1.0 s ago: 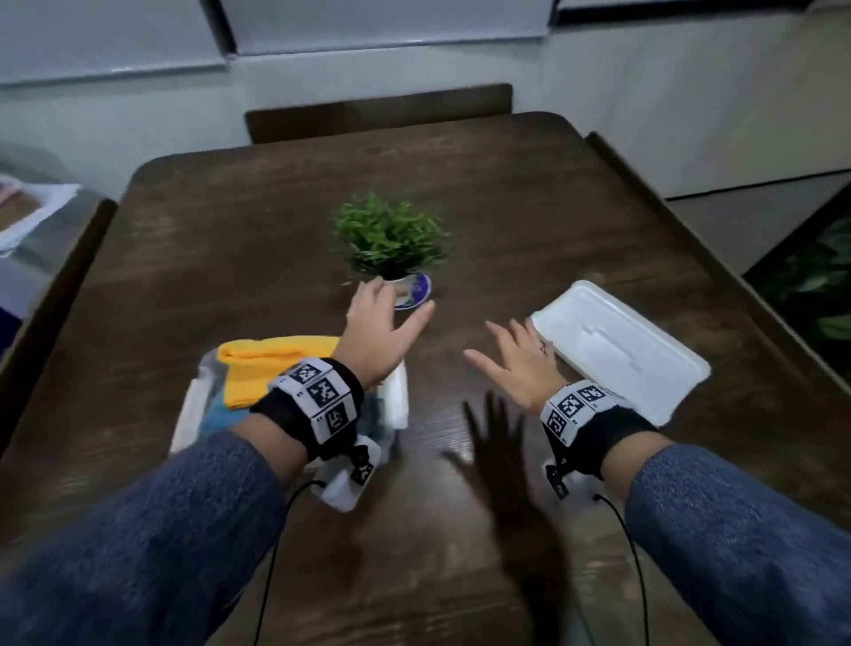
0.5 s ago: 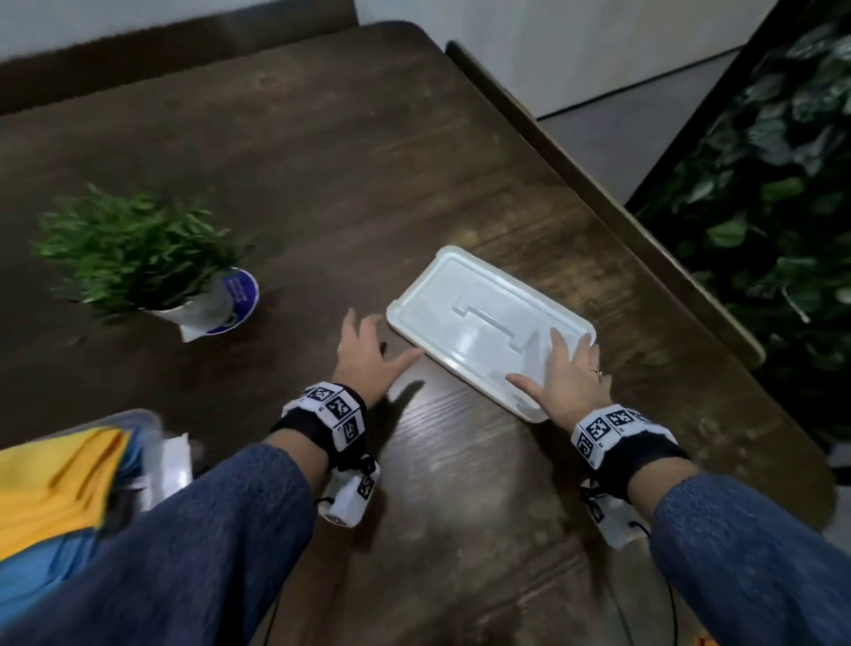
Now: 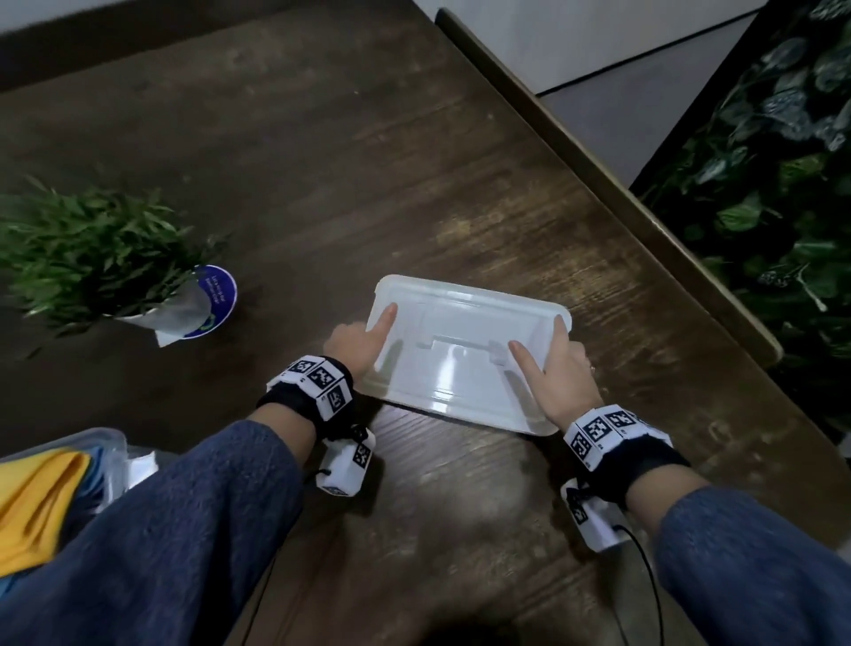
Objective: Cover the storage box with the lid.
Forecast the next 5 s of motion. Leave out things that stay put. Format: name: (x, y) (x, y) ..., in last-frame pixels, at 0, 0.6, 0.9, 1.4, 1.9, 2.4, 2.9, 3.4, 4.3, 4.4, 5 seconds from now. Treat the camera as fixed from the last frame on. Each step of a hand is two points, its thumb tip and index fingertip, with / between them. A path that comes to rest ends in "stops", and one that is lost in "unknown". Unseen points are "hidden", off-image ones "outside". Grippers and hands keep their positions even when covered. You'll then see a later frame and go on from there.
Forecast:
white plastic lid with handle: (464, 353) (81, 479) hidden outside outside outside outside outside outside outside outside
left hand: (391, 304)/(369, 339) outside/(22, 394) unknown
right hand: (512, 341)/(559, 316) (339, 313)/(409, 274) outside outside/(26, 518) (0, 603)/(86, 518) outside/(99, 461) outside/(87, 447) outside/(87, 433) outside/(8, 444) outside/(1, 437) outside/(62, 412)

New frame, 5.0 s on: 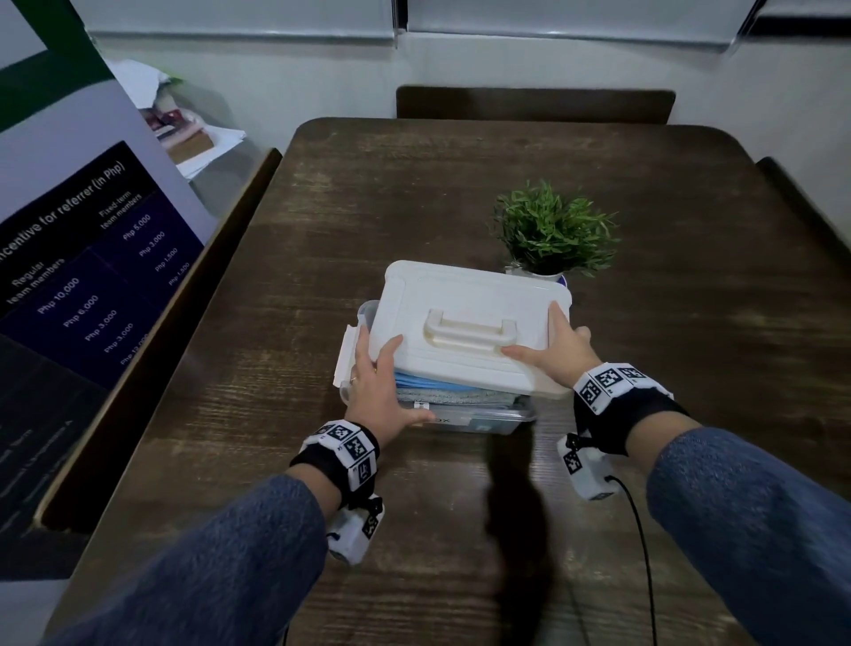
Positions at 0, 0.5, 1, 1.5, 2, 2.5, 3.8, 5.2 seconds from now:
white plastic lid with handle: (471, 328) (470, 327) (453, 328) (440, 350) (451, 343) (459, 340) (460, 340) (455, 366)
left hand: (437, 417)/(398, 337) (430, 395)/(386, 324) (393, 349)/(350, 311) (372, 330)/(340, 340) (390, 321)/(363, 313) (401, 312)/(363, 303) (386, 287)/(378, 284) (388, 357)/(369, 344)
right hand: (501, 346)/(548, 306) (500, 348)/(553, 300) (482, 348)/(528, 315) (473, 371)/(516, 333) (507, 336)/(537, 313) (515, 336)/(545, 316) (510, 336)/(540, 293) (514, 353)/(536, 352)

